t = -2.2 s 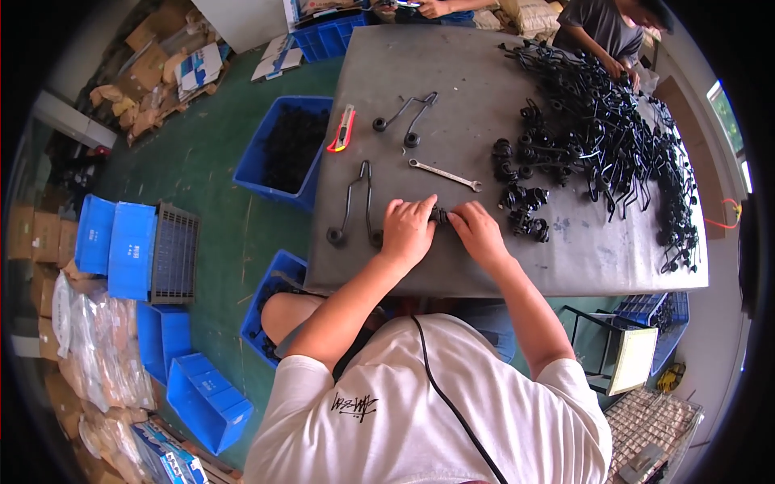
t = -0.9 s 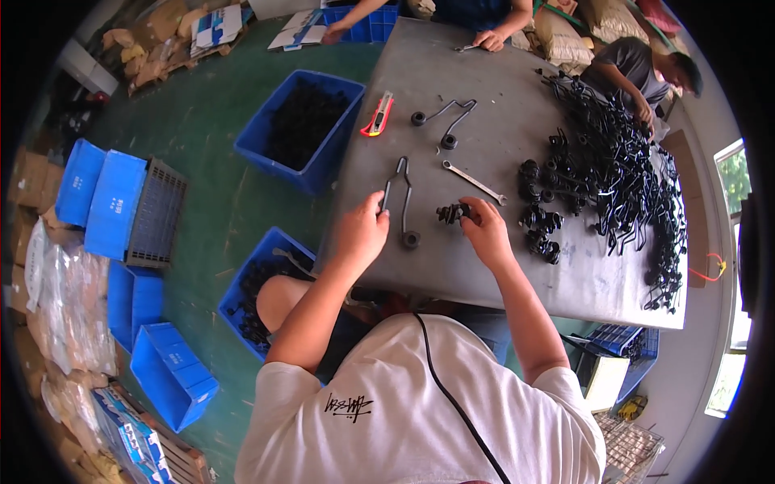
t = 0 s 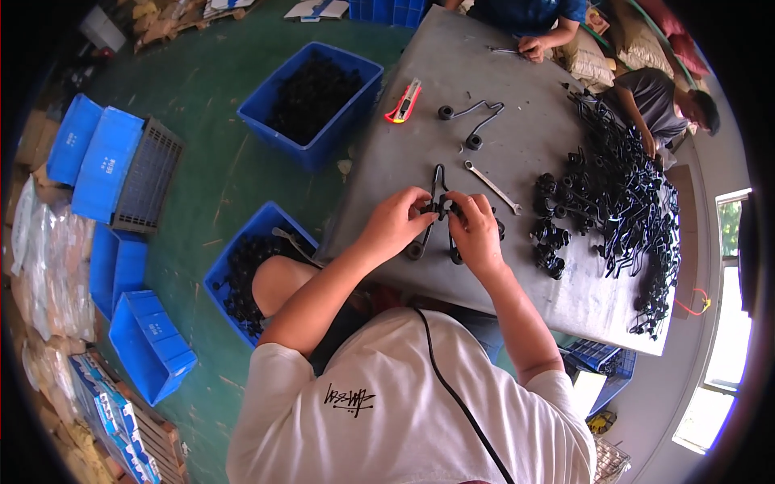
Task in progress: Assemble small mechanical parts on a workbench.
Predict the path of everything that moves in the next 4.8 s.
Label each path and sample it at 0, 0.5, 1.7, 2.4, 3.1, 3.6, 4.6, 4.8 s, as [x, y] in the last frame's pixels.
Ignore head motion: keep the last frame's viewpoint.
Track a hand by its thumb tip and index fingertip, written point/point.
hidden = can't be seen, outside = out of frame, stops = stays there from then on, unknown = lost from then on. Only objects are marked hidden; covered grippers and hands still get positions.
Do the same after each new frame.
small black clamp plate: hidden hidden [496, 232] [472, 218] [438, 205] hidden hidden hidden
round black clamp washer: hidden hidden hidden hidden [505, 232] [496, 233] [476, 235] [464, 220]
left hand: [433, 216]/[425, 197] [429, 218]/[425, 190] [432, 222]/[440, 192] [426, 222]/[433, 195] [431, 223]/[438, 195] [433, 220]/[437, 181] [424, 212]/[415, 207] [431, 215]/[424, 212]
right hand: [452, 217]/[450, 196] [453, 210]/[449, 188] [440, 212]/[446, 193] [472, 219]/[474, 210] [442, 206]/[448, 204] [478, 218]/[485, 212] [475, 241]/[476, 224] [459, 230]/[464, 214]

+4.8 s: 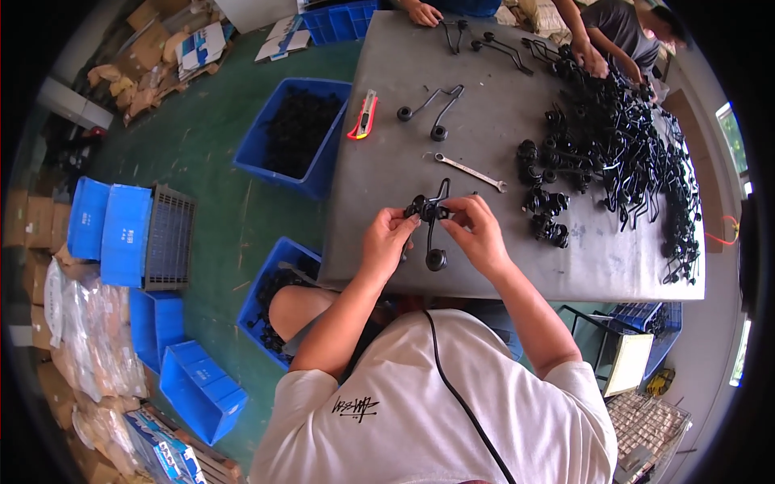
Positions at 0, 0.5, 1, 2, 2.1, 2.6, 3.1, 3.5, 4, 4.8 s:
small black nut: [474, 194] [474, 194] [465, 202] [438, 220] [439, 221] [438, 222] [442, 222] [445, 222] hidden hidden
right hand: [445, 224]/[446, 207] [478, 201]/[483, 189] [467, 205]/[467, 198] [445, 226]/[447, 217] [447, 228]/[447, 218] [445, 228]/[447, 220] [444, 221]/[455, 221] [453, 211]/[457, 227] [448, 219]/[453, 224] [443, 222]/[454, 225]

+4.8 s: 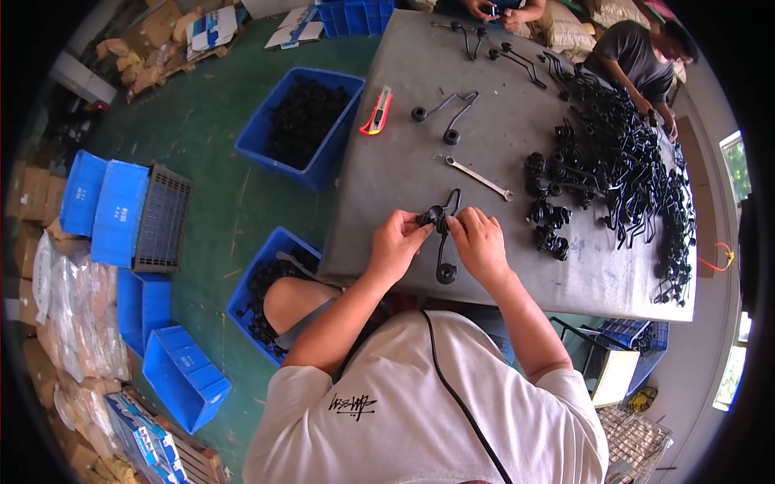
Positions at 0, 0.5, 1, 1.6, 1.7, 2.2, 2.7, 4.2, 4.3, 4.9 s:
black bent wire spring frame: [441, 235] [427, 218] [424, 210] [425, 210] [423, 210] [394, 211] hidden hidden hidden hidden
black bent wire spring frame: [448, 114] [448, 114] [448, 114] [448, 114] [448, 114] [448, 114] [451, 108] [407, 184] stops
black bolted clamp: [436, 218] [424, 206] [423, 197] [425, 198] [423, 198] [393, 199] hidden [459, 207] [459, 207] [464, 211]
silver combination wrench: [478, 178] [478, 178] [492, 201] [442, 249] [436, 249] [472, 172] [518, 186] stops
left hand: [429, 226]/[420, 222] [419, 218]/[401, 206] [416, 219]/[395, 198] [415, 222]/[402, 200] [412, 221]/[400, 201] [379, 218]/[365, 196] [255, 298]/[249, 288] [415, 212]/[414, 185] [430, 217]/[432, 189] [455, 217]/[463, 197]
right hand: [449, 225]/[459, 229] [455, 198]/[461, 204] [482, 205]/[484, 198] [446, 243]/[444, 235] [442, 242]/[439, 234] [466, 172]/[466, 190] [437, 138]/[443, 125] [490, 207]/[493, 196] [495, 204]/[499, 195] [475, 221]/[481, 217]

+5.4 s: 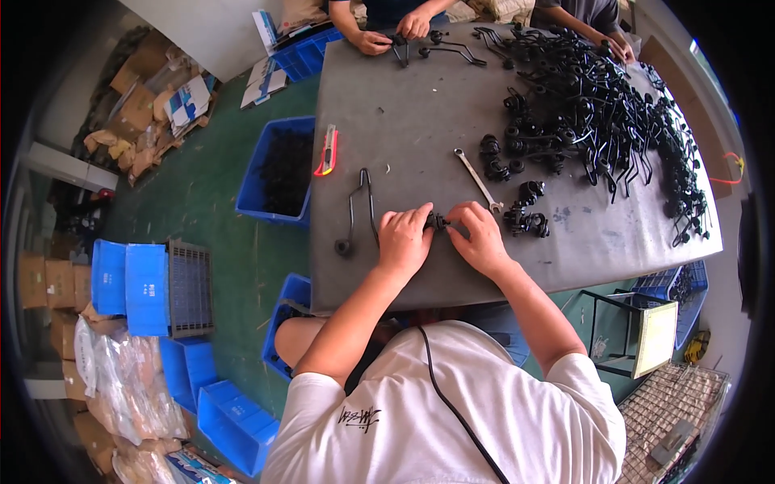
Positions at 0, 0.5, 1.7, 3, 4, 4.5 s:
black bent wire spring frame: [361, 214] [361, 214] [380, 221] [394, 237] stops
black bolted clamp: [436, 221] [438, 220] [426, 216] [399, 228] stops
small black clamp plate: hidden hidden hidden [461, 215] [467, 211] [443, 212]
left hand: [429, 228]/[430, 206] [431, 229]/[431, 204] [380, 238]/[369, 223] [392, 239]/[381, 227] [399, 241]/[395, 216] [398, 243]/[394, 215]
right hand: [451, 227]/[452, 216] [458, 227]/[455, 212] [437, 220]/[431, 202] [413, 227]/[404, 207] [470, 213]/[479, 200] [447, 216]/[449, 205]

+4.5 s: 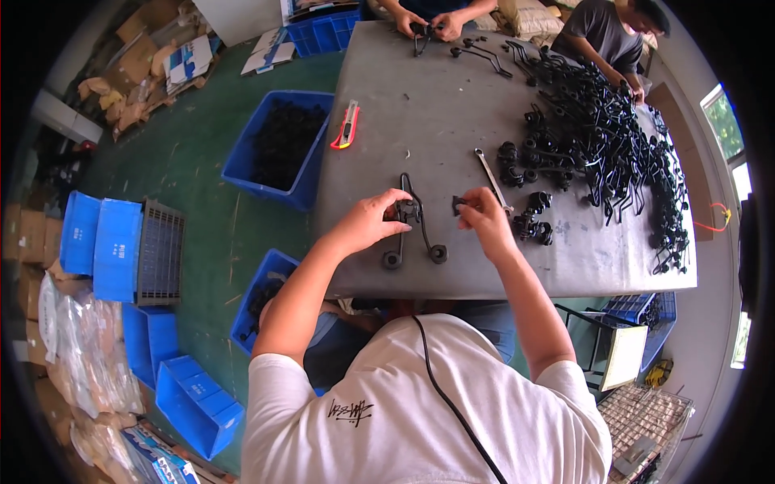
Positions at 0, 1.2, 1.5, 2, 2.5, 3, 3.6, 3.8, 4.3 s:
round black clamp washer: hidden [474, 216] [473, 216] [459, 229] [456, 227] [427, 217] hidden hidden hidden
small black nut: hidden hidden [491, 193] [491, 193] [491, 193] [491, 193] [481, 204] [477, 208] [439, 220]
left hand: [406, 230]/[407, 202] [407, 222]/[388, 190] [401, 224]/[385, 214] [399, 221]/[388, 219] [403, 219]/[396, 219] [411, 223]/[404, 224] stops
right hand: [457, 211]/[460, 201] [474, 212]/[485, 198] [470, 221]/[478, 208] [459, 232]/[460, 220] [457, 236]/[457, 215] [427, 227]/[431, 210] [491, 206]/[491, 195] [476, 213]/[478, 204] [440, 229]/[441, 217]

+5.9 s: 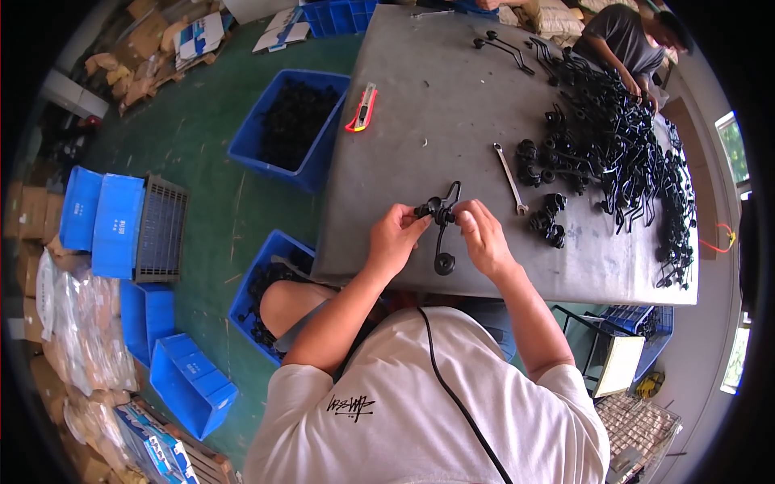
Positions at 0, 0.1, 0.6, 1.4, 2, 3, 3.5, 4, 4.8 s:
black bent wire spring frame: [440, 227] [437, 227] [438, 228] [424, 210] [420, 210] [427, 209] [310, 220] hidden hidden
black bolted clamp: [436, 211] [433, 210] [434, 211] [422, 198] [418, 197] [426, 196] [303, 201] hidden hidden
silver combination wrench: [510, 179] [510, 179] [510, 179] [510, 179] [476, 179] [479, 200] [479, 184] stops
small black nut: [454, 218] [453, 218] [453, 219] [441, 207] [436, 204] hidden hidden hidden hidden
left hand: [427, 217]/[418, 217] [426, 216]/[417, 216] [426, 217]/[417, 217] [416, 211]/[401, 201] [411, 214]/[391, 196] [415, 220]/[404, 197] [293, 218]/[279, 202] [253, 303]/[240, 296] [407, 222]/[397, 198]
right hand: [465, 210]/[459, 222] [457, 211]/[457, 226] [449, 219]/[456, 231] [465, 187]/[475, 188] [476, 188]/[482, 180] [453, 207]/[458, 200] [485, 172]/[495, 171] [566, 175]/[568, 159] [508, 180]/[510, 165]

